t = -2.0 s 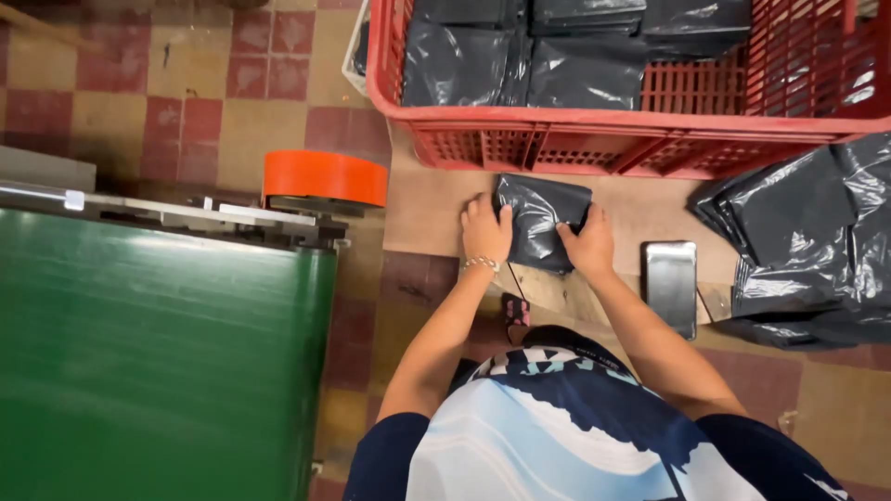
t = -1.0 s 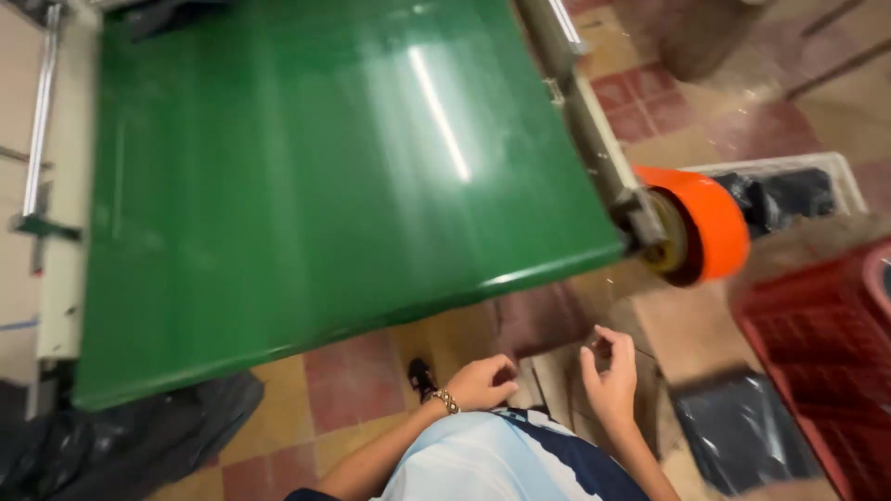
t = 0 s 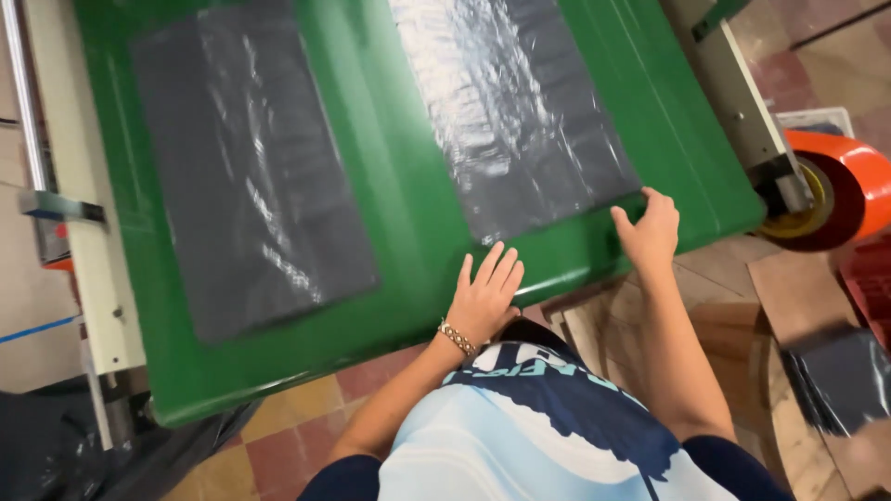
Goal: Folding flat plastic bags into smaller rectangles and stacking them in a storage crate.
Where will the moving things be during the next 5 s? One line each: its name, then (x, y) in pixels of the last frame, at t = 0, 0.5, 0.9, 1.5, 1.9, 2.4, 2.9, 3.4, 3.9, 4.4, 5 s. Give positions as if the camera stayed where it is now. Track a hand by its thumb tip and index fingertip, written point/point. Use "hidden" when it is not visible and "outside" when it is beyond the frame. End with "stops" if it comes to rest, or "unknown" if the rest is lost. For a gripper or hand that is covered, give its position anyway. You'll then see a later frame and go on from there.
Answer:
black plastic bag: (512, 97) (520, 156) (537, 134) (540, 169) (509, 165) (513, 165) (523, 187) (528, 193) (516, 197) (551, 206) (568, 194)
left hand: (514, 312)/(521, 264) (525, 308)/(519, 271) (520, 277)/(520, 271) (524, 242)/(514, 239) (434, 113)/(421, 111) (519, 139)/(504, 128) (420, 179)/(452, 174) (522, 203)/(511, 159) (489, 259)/(479, 230) (533, 208)/(532, 224) (539, 175)/(514, 175)
right hand: (615, 212)/(646, 192) (625, 237)/(648, 240) (651, 200)/(663, 170) (663, 209)/(658, 197) (554, 88)/(558, 75) (538, 101)/(546, 86) (599, 180)/(590, 179) (529, 196)/(524, 155) (540, 185)/(550, 140) (542, 271)/(520, 256) (616, 217)/(600, 216)

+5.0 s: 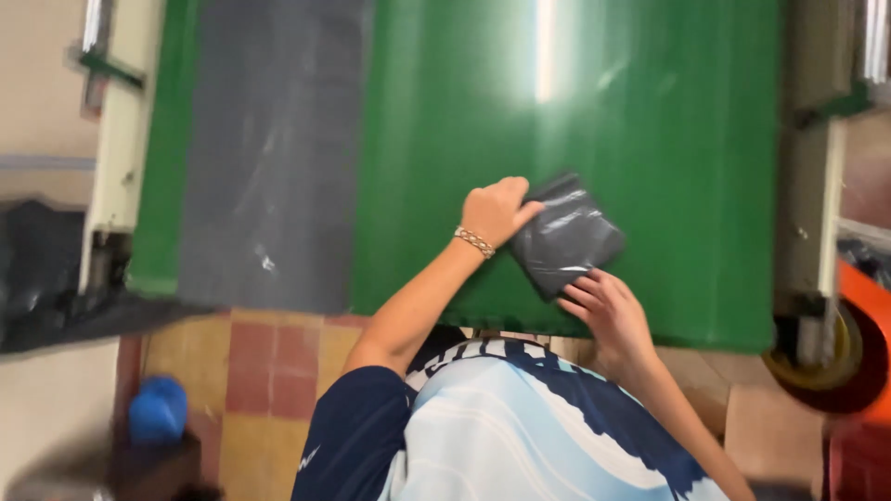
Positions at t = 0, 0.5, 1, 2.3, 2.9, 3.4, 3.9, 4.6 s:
black plastic bag: (276, 146) (278, 158) (288, 128) (327, 70) (305, 114) (337, 116) (323, 101) (301, 159)
left hand: (543, 206)/(521, 195) (334, 328)/(314, 269) (188, 239)/(189, 233) (283, 54)/(287, 44) (210, 78)/(187, 52) (274, 61)/(279, 52) (269, 117)/(249, 70) (266, 148)/(273, 169)
right hand: (603, 280)/(591, 271) (372, 324)/(330, 301) (340, 273)/(323, 259) outside (324, 93)/(328, 96) (364, 66)/(370, 52) (286, 86)/(297, 43) (280, 203)/(261, 185)

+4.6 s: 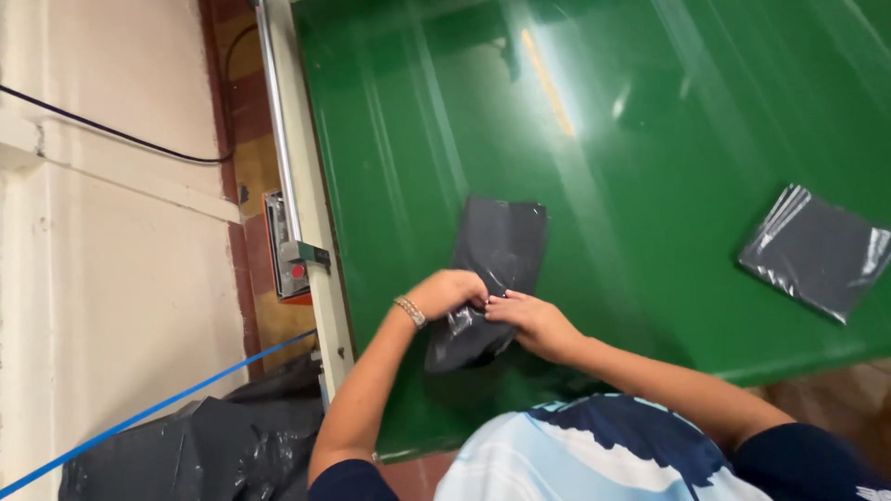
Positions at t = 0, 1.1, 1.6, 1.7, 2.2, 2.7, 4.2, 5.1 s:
black plastic bag: (816, 252) (816, 252) (798, 267) (795, 263) hidden hidden hidden hidden
black plastic bag: (490, 278) (690, 271) (809, 250) (804, 249) (870, 282) outside outside outside
left hand: (480, 280)/(487, 297) (663, 280)/(640, 265) (773, 224)/(736, 223) (771, 225)/(733, 222) (846, 257)/(847, 235) outside outside outside
right hand: (508, 329)/(489, 317) (681, 293)/(718, 251) (836, 270)/outside (829, 271)/(890, 233) (890, 293)/outside outside outside outside

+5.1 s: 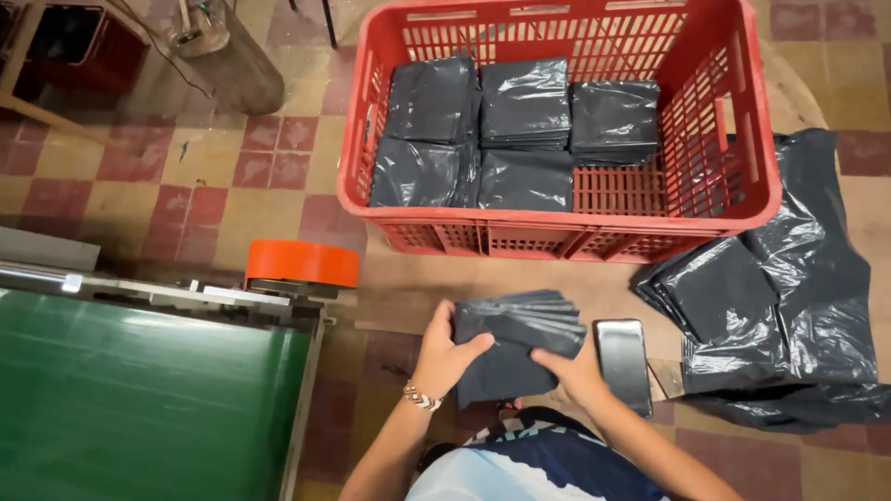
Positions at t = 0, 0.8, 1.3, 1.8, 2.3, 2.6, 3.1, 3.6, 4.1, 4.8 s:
small stack of folded black plastic bags: (515, 351) (623, 119) hidden hidden hidden hidden hidden hidden hidden hidden
black plastic bag: (515, 345) (618, 95) hidden hidden hidden hidden hidden hidden hidden hidden
left hand: (493, 338)/(468, 320) (388, 383)/(398, 380) (393, 378)/(397, 380) outside/(322, 500) outside outside outside outside outside outside
right hand: (526, 351)/(556, 311) (632, 70)/(657, 71) (548, 91)/(584, 53) (322, 328)/(328, 285) (194, 473)/(197, 432) (224, 435)/(228, 396) (242, 458)/(272, 409) outside/(218, 465) outside/(44, 436) (65, 440)/(52, 436)

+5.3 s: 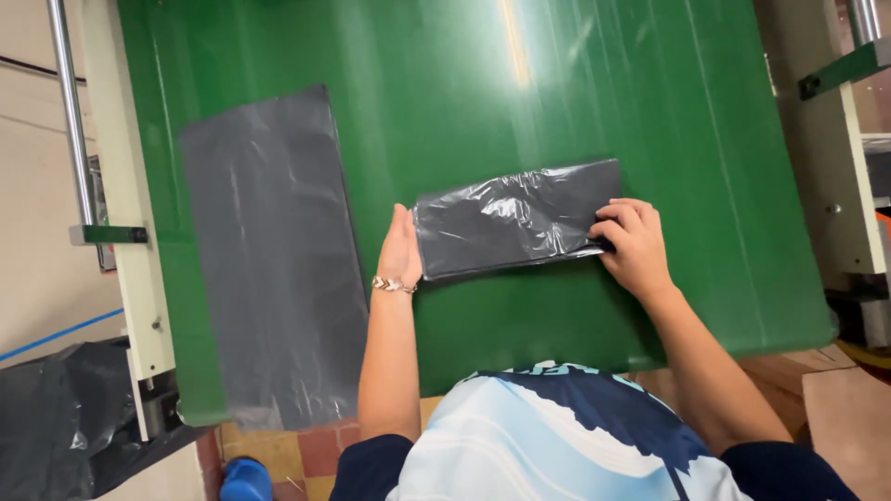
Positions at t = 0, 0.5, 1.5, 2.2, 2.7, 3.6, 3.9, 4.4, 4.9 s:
black plastic bag: (518, 220) (513, 227) (547, 241) (540, 247) stops
black plastic bag: (274, 262) (274, 262) (274, 262) (274, 262) (286, 258) (327, 188) (326, 187) (298, 211) (292, 224)
left hand: (398, 210)/(422, 202) (519, 231)/(496, 191) (500, 212)/(501, 227) (471, 325)/(436, 283) (251, 419)/(247, 396) (205, 144)/(203, 142) (209, 147)/(170, 123) (132, 191)/(207, 186) (225, 285)/(195, 261)
right hand: (600, 238)/(595, 233) (482, 235)/(496, 181) (569, 259)/(558, 246) (517, 332)/(515, 302) (364, 414)/(324, 391) (316, 126)/(321, 106) (318, 121)/(329, 86) (287, 177)/(284, 176) (333, 244)/(317, 241)

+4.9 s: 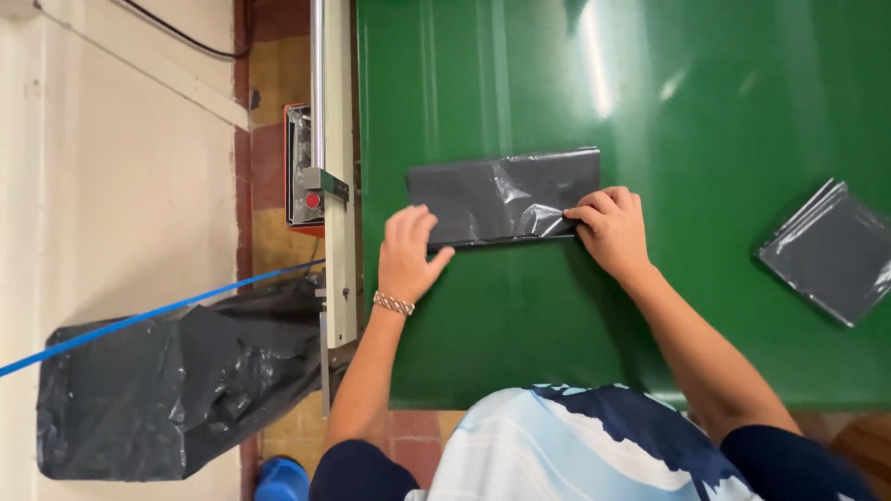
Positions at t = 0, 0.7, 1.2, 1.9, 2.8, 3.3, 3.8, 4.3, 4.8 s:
black plastic bag: (830, 250) (830, 250) (830, 250) (830, 250) (843, 264) hidden hidden hidden hidden
black plastic bag: (504, 199) (529, 249) (532, 228) (567, 239) (784, 242) (766, 236) (853, 273) (854, 466) outside
left hand: (450, 251)/(434, 219) (528, 294)/(511, 292) (508, 221)/(488, 226) (584, 243)/(564, 240) (816, 218)/(784, 216) (793, 218)/(761, 194) outside outside (867, 473)/(868, 476)
right hand: (580, 222)/(571, 216) (516, 325)/(506, 312) (565, 243)/(556, 244) (605, 280)/(608, 257) (868, 272)/outside (775, 289)/(833, 243) outside outside outside

